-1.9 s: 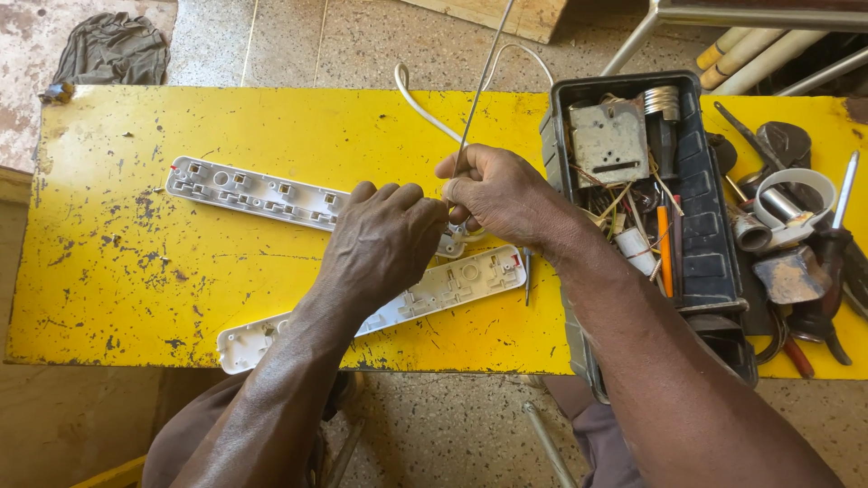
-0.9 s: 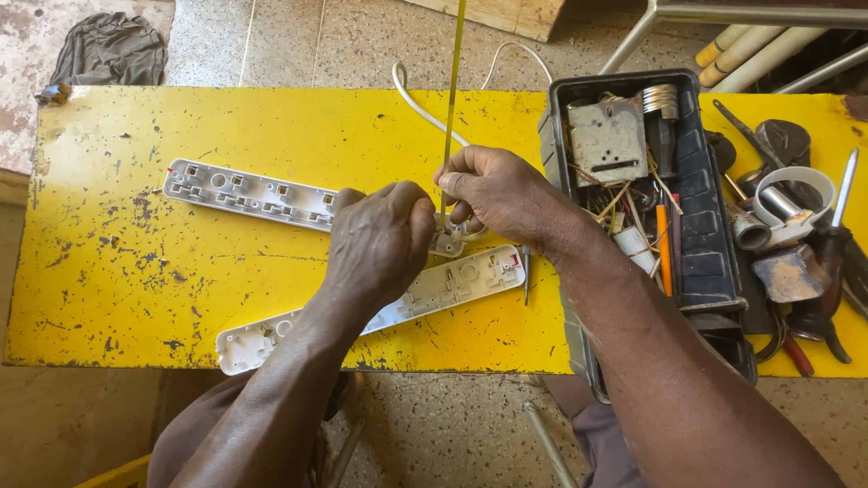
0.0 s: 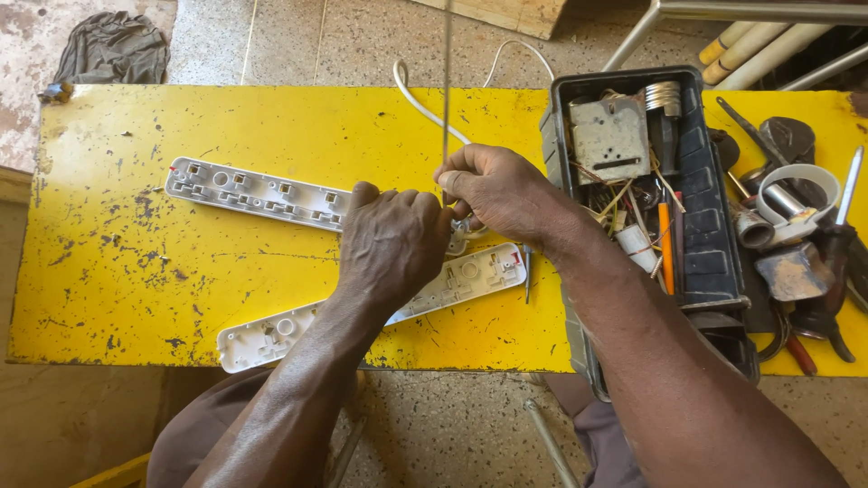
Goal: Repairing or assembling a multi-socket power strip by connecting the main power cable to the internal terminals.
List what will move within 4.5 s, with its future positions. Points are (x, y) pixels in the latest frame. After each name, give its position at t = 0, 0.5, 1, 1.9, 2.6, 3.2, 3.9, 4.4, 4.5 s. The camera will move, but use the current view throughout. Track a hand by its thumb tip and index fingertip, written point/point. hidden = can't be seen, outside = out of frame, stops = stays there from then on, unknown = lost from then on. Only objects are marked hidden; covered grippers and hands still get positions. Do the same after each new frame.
thin brass contact strip: (446, 95) (440, 100) (441, 101) (442, 101) (416, 107) (367, 103) (306, 188) (307, 198) (307, 198)
left hand: (450, 210)/(434, 231) (433, 215)/(439, 220) (443, 221)/(436, 228) (437, 226)/(434, 229) (439, 218)/(436, 228) (418, 202)/(415, 207) (379, 196)/(385, 196) (378, 200)/(386, 201) (377, 201)/(385, 204)
right hand: (444, 179)/(436, 183) (447, 177)/(434, 183) (448, 176)/(434, 181) (452, 174)/(434, 184) (446, 181)/(431, 171) (433, 194)/(417, 177) (447, 201)/(439, 198) (443, 212)/(434, 209) (443, 210)/(434, 207)

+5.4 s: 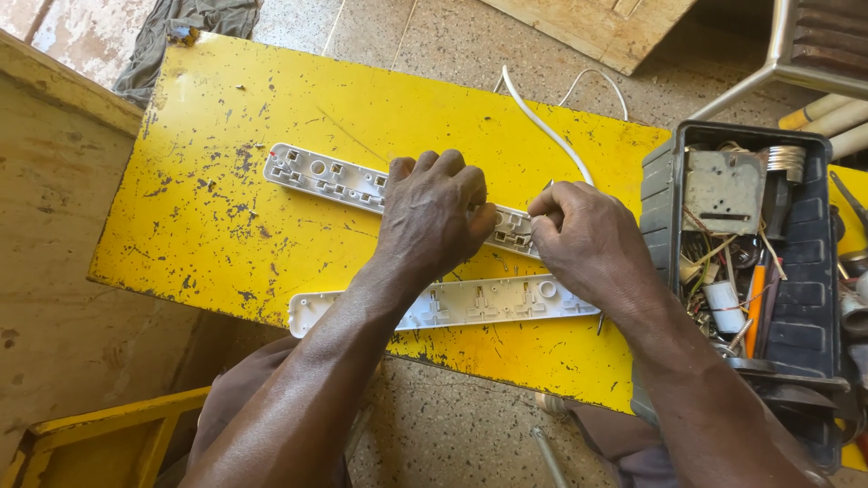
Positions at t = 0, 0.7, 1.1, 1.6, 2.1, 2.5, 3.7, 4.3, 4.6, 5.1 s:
left hand: (486, 206)/(476, 208) (496, 210)/(490, 212) (510, 209)/(493, 208) (509, 208)/(494, 209) (503, 205)/(491, 208) (460, 185)/(486, 182) (454, 197)/(479, 199) (376, 177)/(376, 175) (368, 163)/(374, 164) (364, 176)/(375, 172)
right hand: (541, 219)/(531, 211) (541, 216)/(529, 209) (563, 212)/(552, 206) (553, 219)/(545, 213) (548, 217)/(538, 209) (529, 214)/(505, 207) (523, 217)/(506, 214) (515, 217)/(508, 217) stops

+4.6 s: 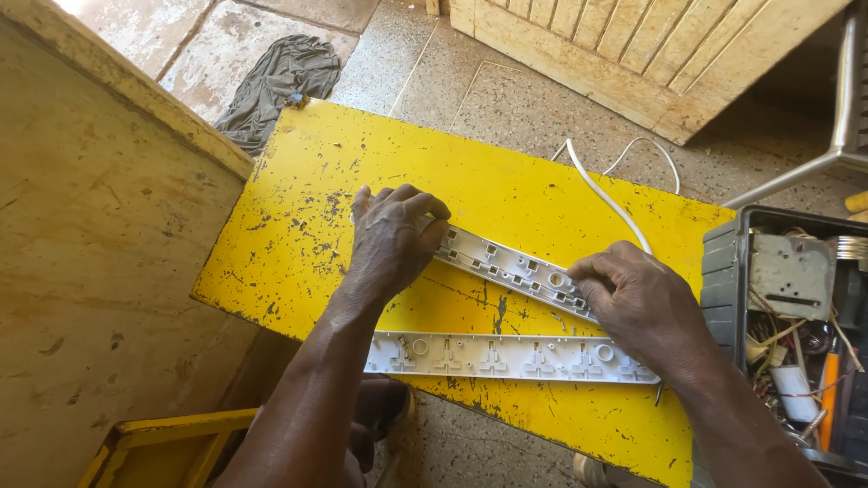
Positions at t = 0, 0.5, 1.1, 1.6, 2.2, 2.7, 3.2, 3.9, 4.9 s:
thin brass contact strip: (469, 244) (469, 242) (466, 240) (465, 243) (461, 237) (446, 234) (450, 224) (456, 226) (448, 240)
white power strip housing with terminals: (483, 258) (481, 256) (481, 258) (480, 257) (481, 259) (470, 254) (466, 253) (466, 254) (461, 261)
left hand: (444, 219)/(448, 219) (439, 230)/(449, 226) (469, 239)/(480, 238) (481, 237)/(490, 244) (486, 236)/(491, 248) (484, 236)/(491, 246) (486, 236)/(491, 242) (483, 238)/(493, 238) (517, 256)/(504, 255)
right hand: (577, 280)/(569, 278) (577, 281)/(570, 273) (578, 279)/(573, 274) (576, 282)/(573, 275) (576, 275)/(571, 266) (540, 265)/(535, 258) (542, 264)/(536, 260) (548, 265)/(542, 264) (547, 272)/(544, 270)

